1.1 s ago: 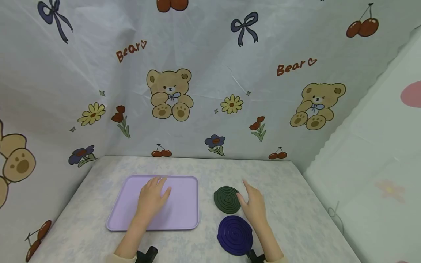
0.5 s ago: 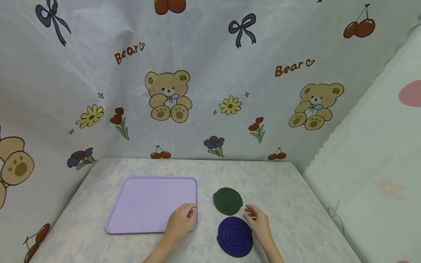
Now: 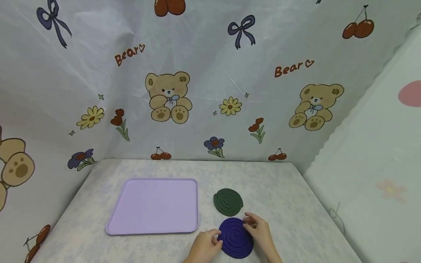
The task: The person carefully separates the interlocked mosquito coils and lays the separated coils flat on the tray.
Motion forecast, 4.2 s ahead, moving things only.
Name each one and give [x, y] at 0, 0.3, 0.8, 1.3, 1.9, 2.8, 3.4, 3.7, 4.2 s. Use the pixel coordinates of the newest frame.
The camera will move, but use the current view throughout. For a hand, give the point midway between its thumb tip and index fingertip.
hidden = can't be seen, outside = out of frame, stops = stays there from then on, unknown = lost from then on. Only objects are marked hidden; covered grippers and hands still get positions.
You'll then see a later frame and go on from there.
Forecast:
purple spiral mosquito coil: [236, 238] [236, 238] [232, 234] [222, 217] [213, 210] [212, 210] [210, 208] stops
purple spiral mosquito coil: [236, 238] [236, 238] [232, 234] [222, 217] [213, 210] [212, 210] [210, 208] stops
left hand: [225, 240] [224, 241] [218, 230] [209, 213] [200, 205] [198, 205] [197, 202] stops
right hand: [247, 221] [247, 224] [247, 222] [241, 209] [233, 205] stops

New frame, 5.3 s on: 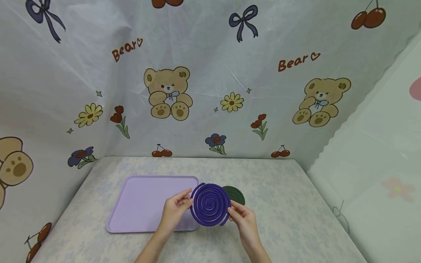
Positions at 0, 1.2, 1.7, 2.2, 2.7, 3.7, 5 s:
left hand: [195, 197] [199, 204] [199, 202] [196, 203] [196, 201] [197, 203] [197, 208]

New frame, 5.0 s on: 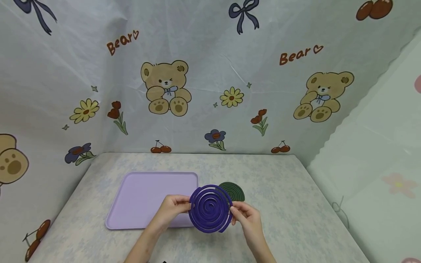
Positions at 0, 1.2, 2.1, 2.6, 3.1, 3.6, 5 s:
purple spiral mosquito coil: [209, 208] [188, 193] [157, 191] [145, 195] [140, 197] stops
purple spiral mosquito coil: [212, 208] [223, 197] [220, 197] [220, 197] [219, 197] [204, 195] [176, 195]
left hand: [196, 205] [176, 190] [145, 190] [132, 194] [126, 199] [123, 196] [121, 195]
right hand: [232, 207] [242, 202] [240, 200] [239, 200] [238, 200] [224, 197] [217, 185]

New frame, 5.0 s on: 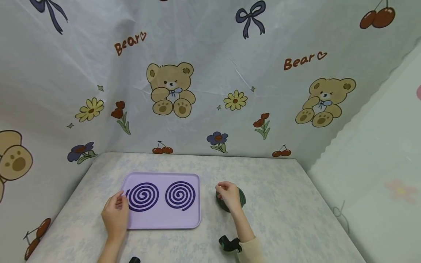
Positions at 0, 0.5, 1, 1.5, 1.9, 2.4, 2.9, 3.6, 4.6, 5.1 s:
green interlocked mosquito coils: [231, 199] [229, 199] [233, 204] [231, 198] [220, 193] [210, 196] [209, 193] stops
left hand: [124, 195] [125, 195] [125, 196] [149, 192] [188, 198] [195, 194] [192, 190] [189, 191] stops
right hand: [219, 187] [234, 193] [246, 194] [244, 189] [236, 185] [228, 189] stops

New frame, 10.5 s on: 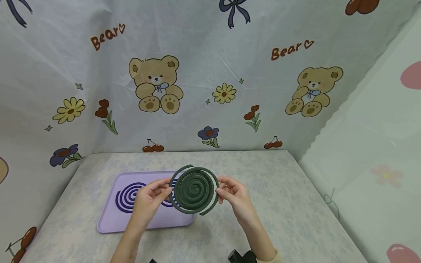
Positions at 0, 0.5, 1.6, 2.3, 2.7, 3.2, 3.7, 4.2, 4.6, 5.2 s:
green interlocked mosquito coils: [194, 190] [193, 193] [191, 191] [195, 197] [196, 207] [196, 190] stops
right hand: [218, 187] [214, 189] [217, 191] [216, 188] [215, 196] [217, 189] [215, 190] [215, 189] [214, 190] [211, 193]

